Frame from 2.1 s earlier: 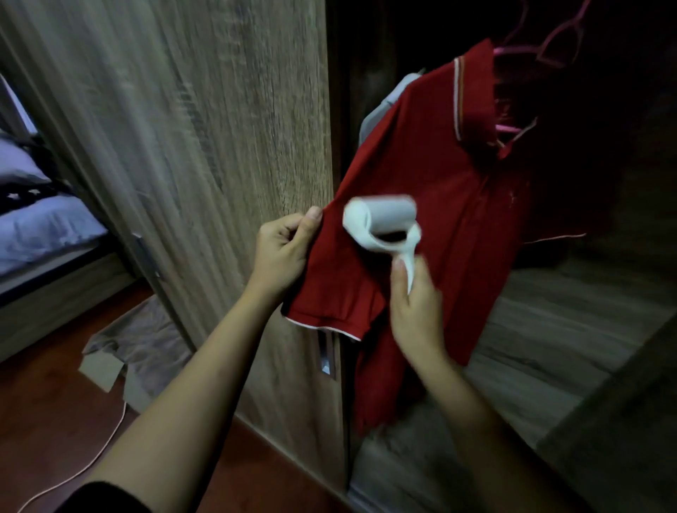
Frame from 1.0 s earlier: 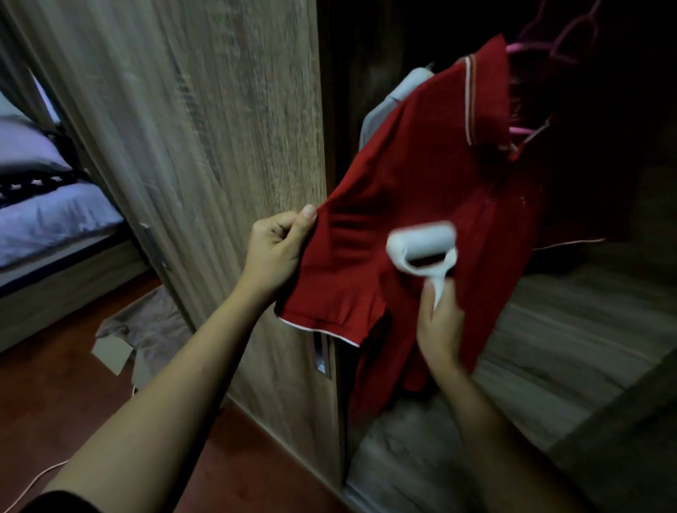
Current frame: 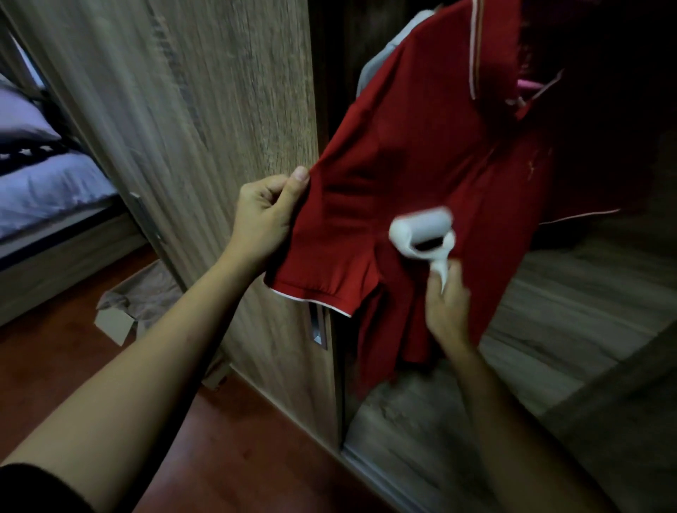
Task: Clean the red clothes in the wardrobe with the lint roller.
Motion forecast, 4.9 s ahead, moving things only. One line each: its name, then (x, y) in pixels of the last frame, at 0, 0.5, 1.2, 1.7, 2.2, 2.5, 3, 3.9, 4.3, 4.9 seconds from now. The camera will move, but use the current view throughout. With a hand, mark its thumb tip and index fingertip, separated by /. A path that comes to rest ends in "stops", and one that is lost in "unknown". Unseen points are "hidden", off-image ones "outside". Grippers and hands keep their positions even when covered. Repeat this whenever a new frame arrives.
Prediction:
white lint roller: (425, 239) (410, 314) (456, 242) (447, 264) (528, 178) (435, 328) (483, 161) (455, 126) (374, 224) (373, 221)
red polo shirt with white trim: (444, 185) (439, 186) (434, 193) (428, 195) (433, 192) (432, 195) (422, 203) (424, 197) (440, 190) (446, 189)
right hand: (435, 267)/(436, 266) (425, 319)/(427, 319) (477, 261)/(468, 266) (460, 288)/(456, 291) (544, 205)/(531, 211) (455, 300)/(448, 296) (505, 194)/(496, 193) (473, 175)/(466, 165) (403, 245)/(393, 245) (403, 243)/(397, 239)

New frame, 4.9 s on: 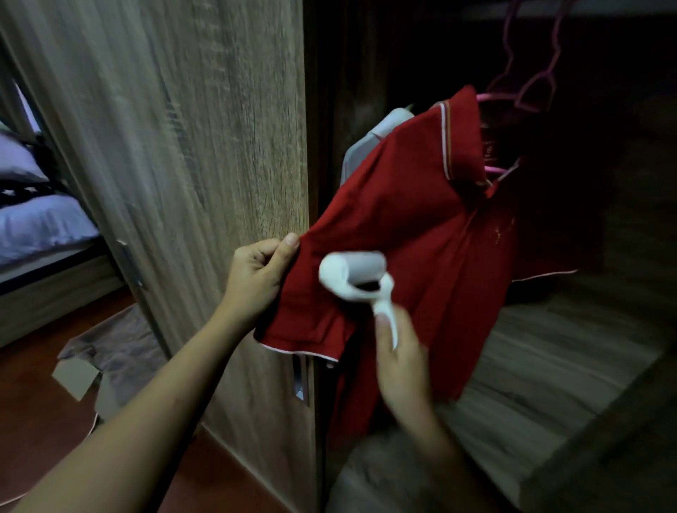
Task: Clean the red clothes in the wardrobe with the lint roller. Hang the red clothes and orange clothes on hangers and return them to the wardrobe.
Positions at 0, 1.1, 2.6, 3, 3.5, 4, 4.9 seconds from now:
white lint roller: (358, 280) (526, 378) hidden hidden hidden hidden hidden
red polo shirt with white trim: (423, 254) (528, 199) stops
left hand: (294, 235)/(283, 275) (441, 356)/(410, 364) unknown
right hand: (386, 302)/(379, 297) (541, 418)/(540, 415) unknown

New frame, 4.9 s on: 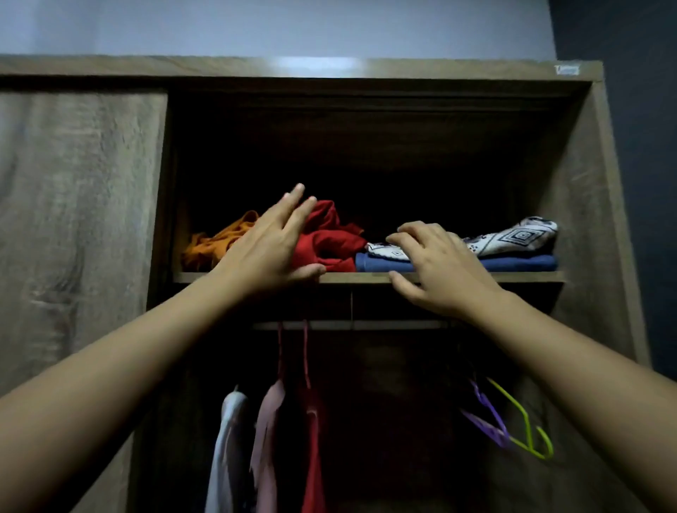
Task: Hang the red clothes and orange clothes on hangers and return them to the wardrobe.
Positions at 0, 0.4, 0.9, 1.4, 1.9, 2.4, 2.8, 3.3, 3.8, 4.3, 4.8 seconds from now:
red polo shirt with yellow trim: (326, 241) (332, 245) (342, 195) (328, 161) (291, 327) outside outside outside outside outside outside
left hand: (324, 268)/(312, 194) (339, 268)/(326, 207) (337, 192)/(328, 160) (314, 151)/(302, 101) (273, 321)/(268, 243) outside outside outside outside outside outside
right hand: (388, 274)/(391, 234) (376, 298)/(373, 237) (381, 286)/(373, 233) (375, 282)/(390, 213) (357, 304)/(352, 228) outside outside outside outside outside outside

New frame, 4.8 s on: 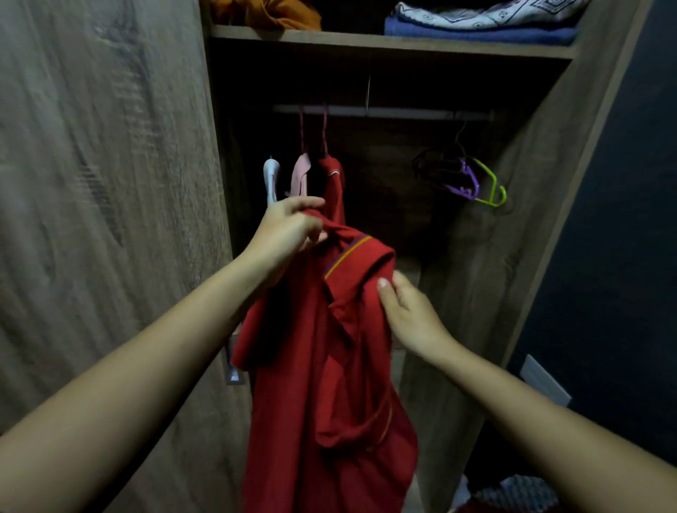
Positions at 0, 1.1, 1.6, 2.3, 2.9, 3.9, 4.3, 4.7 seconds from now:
red polo shirt with yellow trim: (328, 376) (325, 369) (368, 379) (492, 332) (497, 322) (441, 345) (401, 336) (407, 384)
purple plastic hanger: (464, 181) (464, 181) (464, 181) (464, 181) (474, 177) (356, 239) (358, 282) (341, 257)
left hand: (323, 228)/(328, 206) (246, 216)/(243, 224) (296, 267)/(306, 261) (461, 182)/(458, 188) (488, 155)/(470, 160) (300, 260)/(305, 270) (294, 286)/(297, 287) (354, 350)/(349, 324)
right hand: (378, 278)/(372, 281) (446, 318)/(446, 305) (482, 276)/(445, 268) (511, 248)/(503, 232) (512, 249)/(506, 230) (465, 261)/(456, 237) (385, 264)/(371, 233) (353, 230)/(362, 226)

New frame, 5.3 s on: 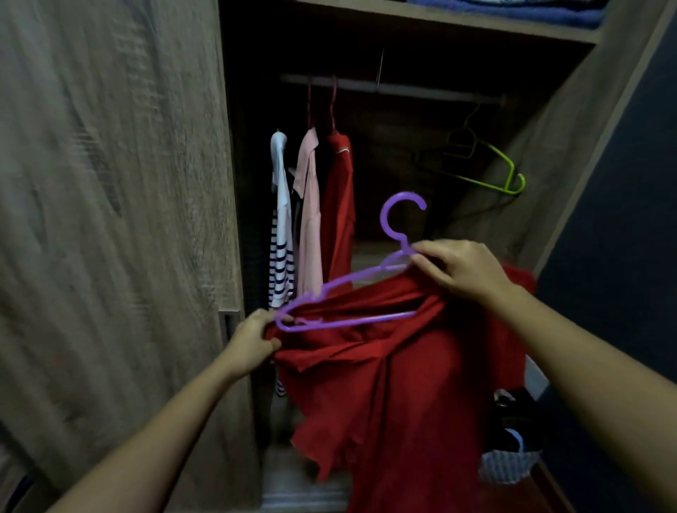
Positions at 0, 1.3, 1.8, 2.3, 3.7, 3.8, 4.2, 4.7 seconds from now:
red polo shirt with yellow trim: (413, 386) (370, 385) (343, 373) (307, 358) (326, 371) (325, 373) (329, 370) (355, 368)
purple plastic hanger: (391, 280) (380, 271) (364, 253) (309, 229) (348, 243) (346, 247) (347, 244) (413, 237)
left hand: (275, 344)/(293, 322) (325, 285)/(330, 269) (295, 257)/(296, 248) (231, 233)/(234, 228) (274, 249)/(269, 246) (278, 250)/(276, 241) (280, 251)/(289, 238) (381, 261)/(367, 246)
right hand: (417, 257)/(411, 253) (408, 250)/(406, 236) (424, 249)/(419, 255) (432, 267)/(431, 275) (421, 247)/(407, 239) (418, 248)/(405, 241) (418, 250)/(414, 224) (393, 235)/(386, 235)

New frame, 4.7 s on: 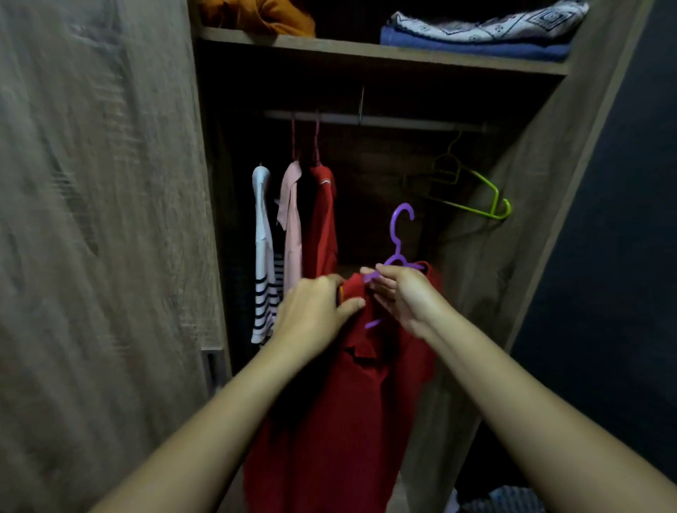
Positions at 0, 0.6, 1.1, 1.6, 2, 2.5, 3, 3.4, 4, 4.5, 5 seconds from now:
red polo shirt with yellow trim: (344, 407) (408, 317) (382, 275) (400, 244) stops
purple plastic hanger: (394, 270) (398, 173) (390, 145) (393, 151) stops
orange shirt: (259, 17) (259, 17) (259, 17) (259, 17) (259, 17) (323, 4) (338, 32) (290, 281) (301, 393) stops
left hand: (362, 297)/(348, 281) (415, 239)/(403, 208) (405, 192)/(398, 170) (392, 143)/(385, 121) outside (330, 18)/outside (303, 65)/outside (316, 264)/(292, 213) (294, 392)/(311, 300) (304, 244)/(298, 258) (333, 236)/(323, 256)
right hand: (374, 268)/(367, 269) (386, 185)/(384, 182) (383, 156)/(380, 154) (398, 128)/(398, 128) (373, 80)/(383, 24) (372, 88)/(383, 24) (363, 67)/outside (322, 248)/(323, 239) (329, 310)/(327, 305) (333, 333)/(323, 310) (338, 322)/(334, 321)

